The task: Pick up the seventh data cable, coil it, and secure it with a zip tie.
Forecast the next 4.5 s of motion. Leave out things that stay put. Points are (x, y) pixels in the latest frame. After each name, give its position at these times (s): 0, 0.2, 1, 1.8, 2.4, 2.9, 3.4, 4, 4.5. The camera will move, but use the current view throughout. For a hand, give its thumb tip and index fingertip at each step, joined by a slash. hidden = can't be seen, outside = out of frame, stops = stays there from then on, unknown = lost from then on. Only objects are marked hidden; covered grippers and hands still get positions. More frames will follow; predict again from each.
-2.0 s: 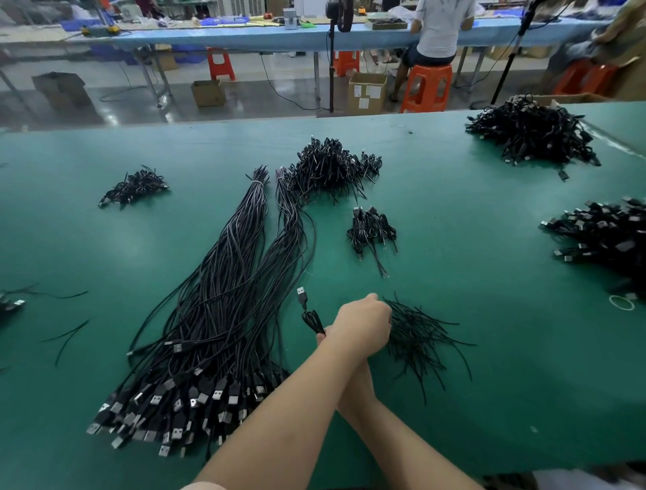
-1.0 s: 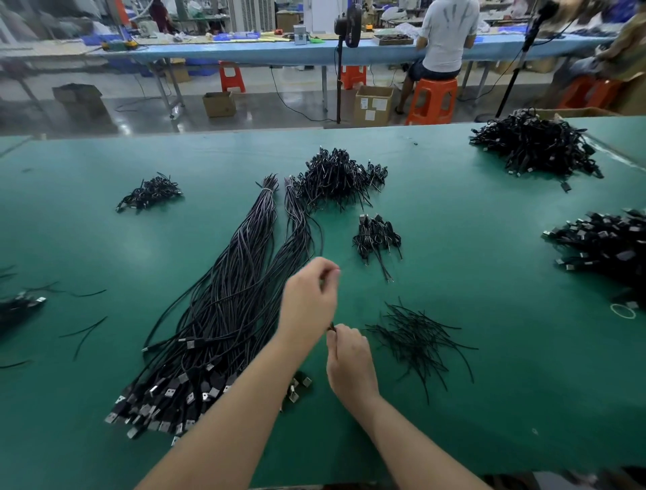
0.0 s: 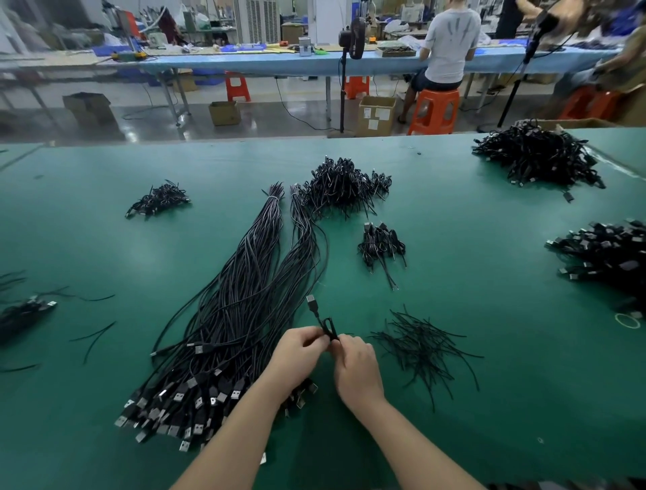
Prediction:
black USB data cable: (331, 331) (326, 330) (319, 330) (326, 341) (328, 346) (322, 348) (324, 350) stops
thin black tie: hidden hidden hidden (334, 333) (332, 337) (323, 341) (323, 343) (325, 342) hidden
left hand: (327, 335)/(337, 342) (336, 334)/(328, 352) (324, 330)/(314, 353) (310, 348)/(321, 356) (329, 350)/(326, 338) (323, 346)/(311, 357) (326, 347)/(316, 348) (325, 344)/(315, 341) (322, 331)/(322, 333)
right hand: (337, 340)/(334, 358) (336, 345)/(328, 352) (333, 342)/(322, 333) (329, 343)/(321, 341) (328, 350)/(320, 360) (325, 354)/(312, 353) (323, 353)/(314, 349) (334, 356)/(325, 346) (334, 353)/(324, 347)

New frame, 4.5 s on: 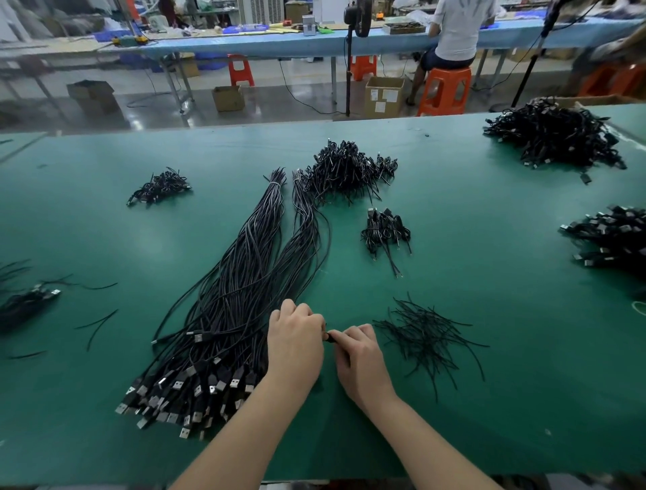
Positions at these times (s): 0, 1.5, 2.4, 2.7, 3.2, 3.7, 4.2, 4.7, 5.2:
black USB data cable: (329, 337) (324, 287) (332, 291) (332, 283) (331, 289) (337, 299) (333, 303) (331, 297) (336, 297)
thin black tie: hidden (314, 287) (327, 293) (327, 287) (327, 289) (333, 293) (329, 300) (329, 298) (327, 293)
left hand: (322, 319)/(323, 321) (313, 293)/(318, 289) (330, 299)/(327, 299) (328, 292)/(326, 292) (327, 292)/(324, 297) (326, 292)/(327, 293) (322, 299)/(321, 303) stops
right hand: (335, 342)/(325, 336) (323, 293)/(316, 273) (333, 290)/(329, 276) (329, 289)/(328, 280) (331, 289)/(323, 295) (331, 296)/(332, 308) (339, 302)/(328, 301) (332, 302)/(329, 302) (346, 298)/(340, 273)

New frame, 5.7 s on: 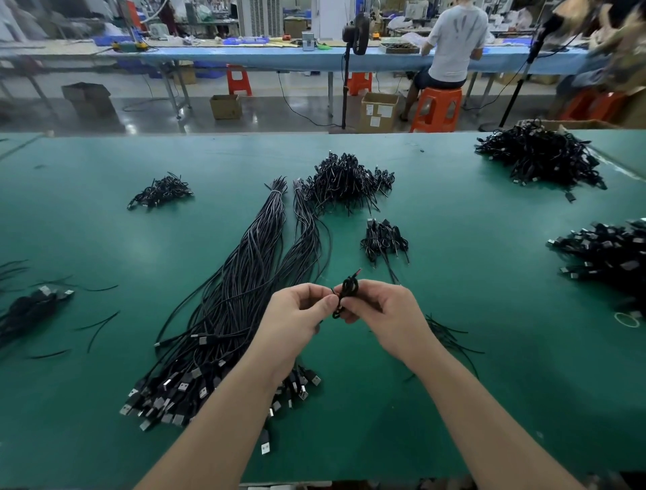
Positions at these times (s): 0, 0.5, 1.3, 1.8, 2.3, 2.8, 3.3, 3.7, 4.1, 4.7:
black USB data cable: (345, 293) (351, 310) (338, 292) (346, 303) (343, 302) (349, 301) (343, 299) stops
left hand: (335, 298)/(336, 301) (334, 301)/(337, 302) (326, 298)/(328, 297) (333, 301)/(337, 299) (329, 297)/(332, 298) (335, 302)/(339, 303) (329, 292)/(332, 293) (330, 296)/(335, 299) (330, 299)/(336, 301) (335, 321)/(334, 321)
right hand: (343, 301)/(335, 290) (344, 300)/(345, 303) (338, 302)/(331, 291) (344, 294)/(340, 303) (352, 301)/(344, 282) (349, 295)/(345, 289) (348, 310)/(339, 285) (347, 297)/(341, 308) (347, 298)/(339, 298) (338, 299)/(339, 301)

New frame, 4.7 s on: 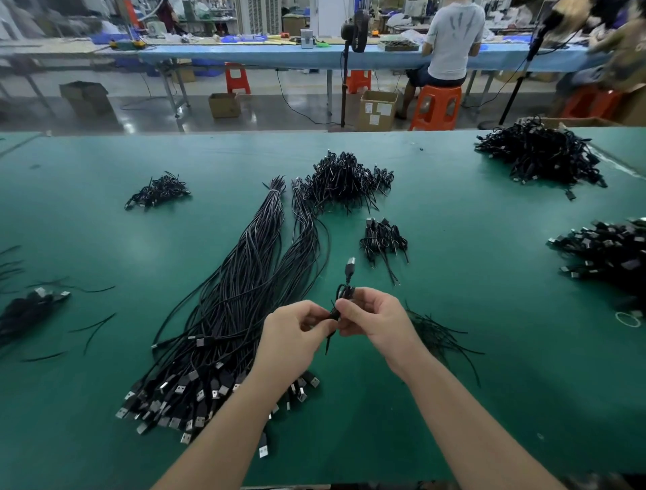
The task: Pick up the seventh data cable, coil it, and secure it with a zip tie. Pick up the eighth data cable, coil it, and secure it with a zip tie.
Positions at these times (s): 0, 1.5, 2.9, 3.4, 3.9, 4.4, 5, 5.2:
black USB data cable: (340, 304) (364, 235) (359, 241) stops
black USB data cable: hidden hidden hidden (293, 325) (302, 282) (318, 260) (324, 243) (329, 239)
left hand: (334, 323)/(333, 323) (354, 241)/(351, 246) (267, 309)/(267, 288) (268, 308)/(267, 286) (268, 308)/(264, 285) (275, 298)/(272, 276) (295, 290)/(299, 307) (283, 299)/(288, 314)
right hand: (337, 300)/(337, 303) (332, 337)/(334, 326) (277, 328)/(284, 321) (293, 325)/(294, 325) (302, 289)/(292, 271) (325, 247)/(300, 261) (368, 175)/(338, 192) (418, 132)/(381, 152)

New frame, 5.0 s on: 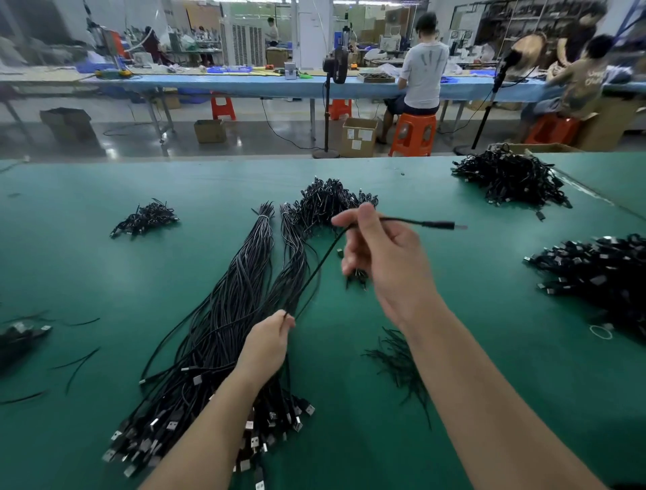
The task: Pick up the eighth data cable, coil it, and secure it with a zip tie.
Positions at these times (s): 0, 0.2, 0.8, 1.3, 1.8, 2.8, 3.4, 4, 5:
black USB data cable: (317, 270) (321, 266) (320, 318) (341, 282) (319, 266) (307, 340) (287, 316) (284, 317) (305, 330)
left hand: (287, 316)/(292, 333) (275, 326)/(281, 340) (332, 269)/(345, 285) (338, 274)/(350, 299) (320, 261)/(343, 282) (306, 313)/(337, 321) (268, 302)/(283, 293) (237, 281)/(261, 266) (305, 304)/(334, 303)
right hand: (358, 209)/(331, 225) (402, 172)/(370, 190) (339, 246)/(318, 245) (358, 243)/(334, 262) (355, 264)/(330, 297) (314, 278)/(309, 274) (303, 272)/(283, 295) (318, 312)/(293, 318) (310, 280)/(305, 297)

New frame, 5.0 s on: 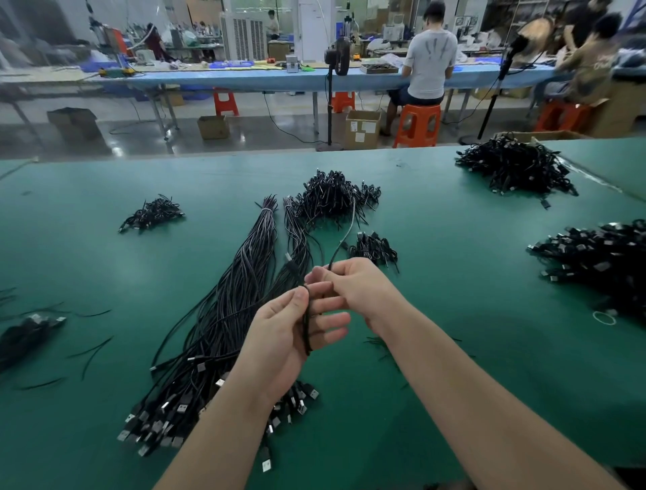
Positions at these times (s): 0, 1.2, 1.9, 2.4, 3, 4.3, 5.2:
black USB data cable: (307, 315) (287, 308) (316, 303) (317, 307) (317, 311) (333, 315) (339, 317)
left hand: (307, 290)/(334, 288) (270, 273)/(293, 269) (315, 293)/(338, 301) (304, 277)/(327, 280) (316, 282)/(329, 286) (335, 297)/(349, 304) (339, 302)/(331, 322)
right hand: (311, 268)/(306, 284) (300, 349)/(291, 358) (343, 287)/(330, 286) (318, 325)/(316, 346) (314, 341)/(308, 345) (322, 335)/(324, 332) (340, 329)/(340, 346)

